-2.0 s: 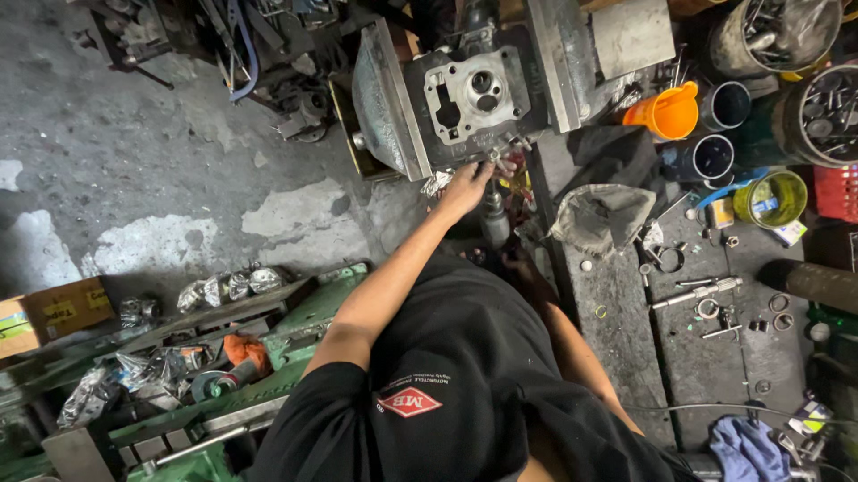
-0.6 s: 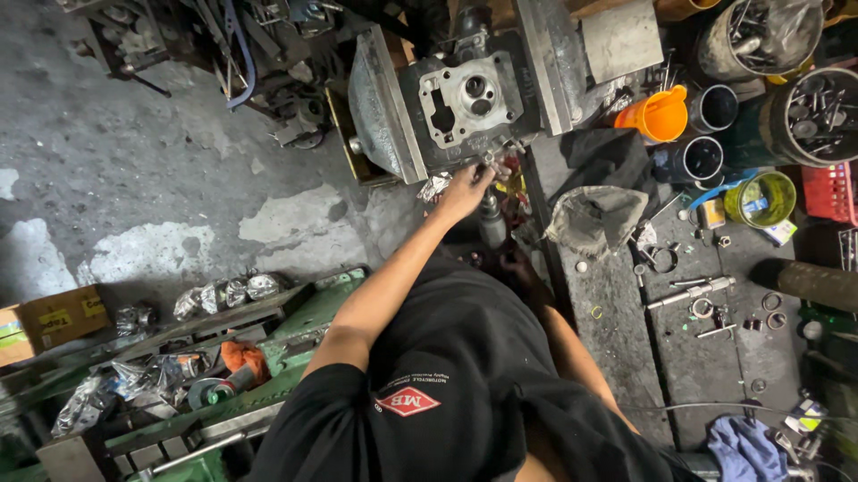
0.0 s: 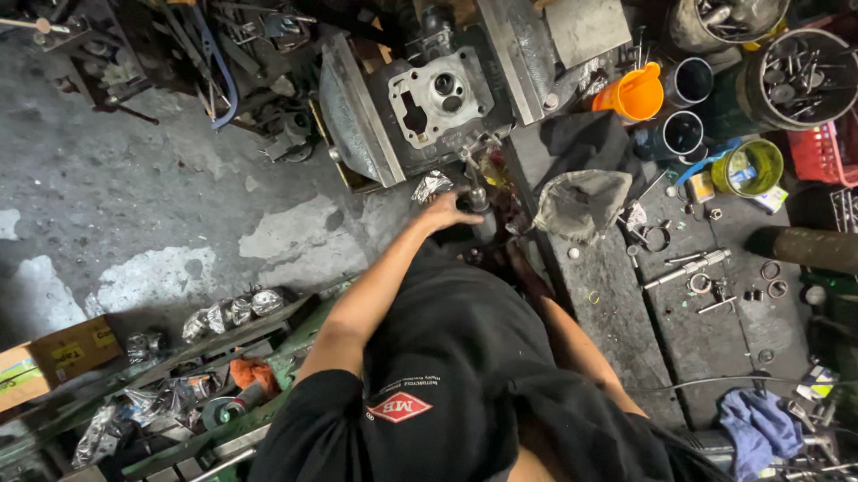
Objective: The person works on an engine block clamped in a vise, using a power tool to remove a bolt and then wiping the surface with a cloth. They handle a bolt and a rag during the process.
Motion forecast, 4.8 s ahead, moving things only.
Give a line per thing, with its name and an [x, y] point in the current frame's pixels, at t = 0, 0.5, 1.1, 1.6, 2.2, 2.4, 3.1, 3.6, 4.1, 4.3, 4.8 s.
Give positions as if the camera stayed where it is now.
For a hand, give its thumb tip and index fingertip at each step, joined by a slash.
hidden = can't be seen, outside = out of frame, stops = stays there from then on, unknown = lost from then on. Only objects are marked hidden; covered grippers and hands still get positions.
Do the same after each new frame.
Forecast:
left hand: [481, 222]/[471, 184] [481, 220]/[468, 182] [469, 158]/[472, 159] [464, 155]/[473, 167] [461, 157]/[473, 168] [463, 158]/[476, 167] [461, 160]/[473, 166] [454, 159]/[469, 165] [454, 161]/[466, 168] [447, 158]/[466, 167] [458, 156]/[466, 167]
right hand: [507, 230]/[499, 254] [489, 251]/[481, 253] [492, 255]/[484, 243] [489, 257]/[479, 241] [487, 253]/[479, 241] [484, 255]/[477, 238] [496, 253]/[489, 235] [498, 254]/[489, 240] [493, 256]/[491, 243] [492, 255]/[483, 251] [487, 255]/[482, 257]

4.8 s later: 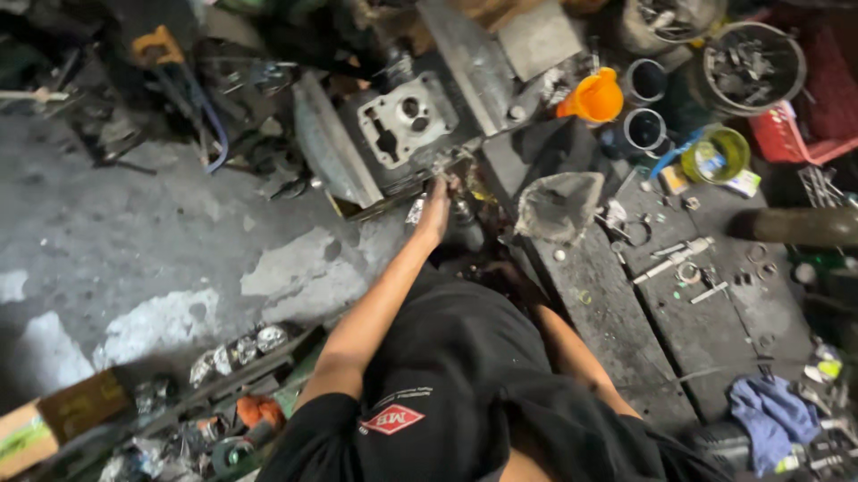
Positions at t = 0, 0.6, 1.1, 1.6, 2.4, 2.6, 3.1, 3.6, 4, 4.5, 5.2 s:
grey and black power drill: [469, 230] [475, 242] [475, 236] [474, 241] [474, 242] [472, 242] [473, 241] [475, 245] [475, 245] [476, 246] [475, 239]
left hand: [444, 176]/[452, 187] [454, 181]/[463, 192] [453, 180]/[462, 189] [455, 183]/[464, 192] [450, 184]/[462, 186] [450, 182]/[461, 186] [448, 185]/[458, 184] [447, 189]/[462, 189] [446, 189]/[462, 192] [449, 188]/[465, 193] [453, 193]/[460, 194]

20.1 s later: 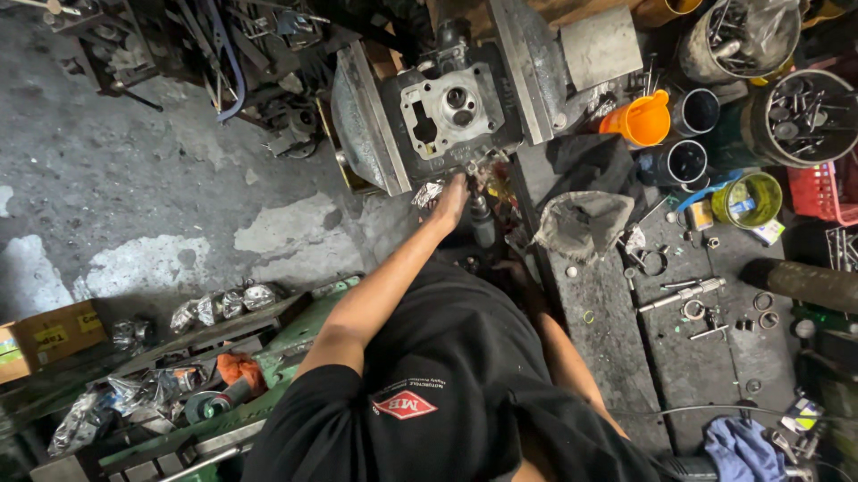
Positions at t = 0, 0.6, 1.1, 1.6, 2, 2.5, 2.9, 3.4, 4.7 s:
left hand: [463, 173]/[478, 176] [463, 171]/[477, 174] [461, 169]/[479, 179] [465, 171]/[480, 183] [465, 169]/[470, 190] [462, 170]/[472, 182] [469, 173]/[485, 181] [462, 170]/[466, 163] [464, 175]/[468, 170]
right hand: [490, 266]/[483, 250] [492, 263]/[485, 249] [487, 264]/[482, 252] [490, 267]/[483, 250] [489, 266]/[481, 251] [482, 269]/[477, 266] [477, 263]/[480, 262] [485, 262]/[481, 268] [485, 261]/[480, 256]

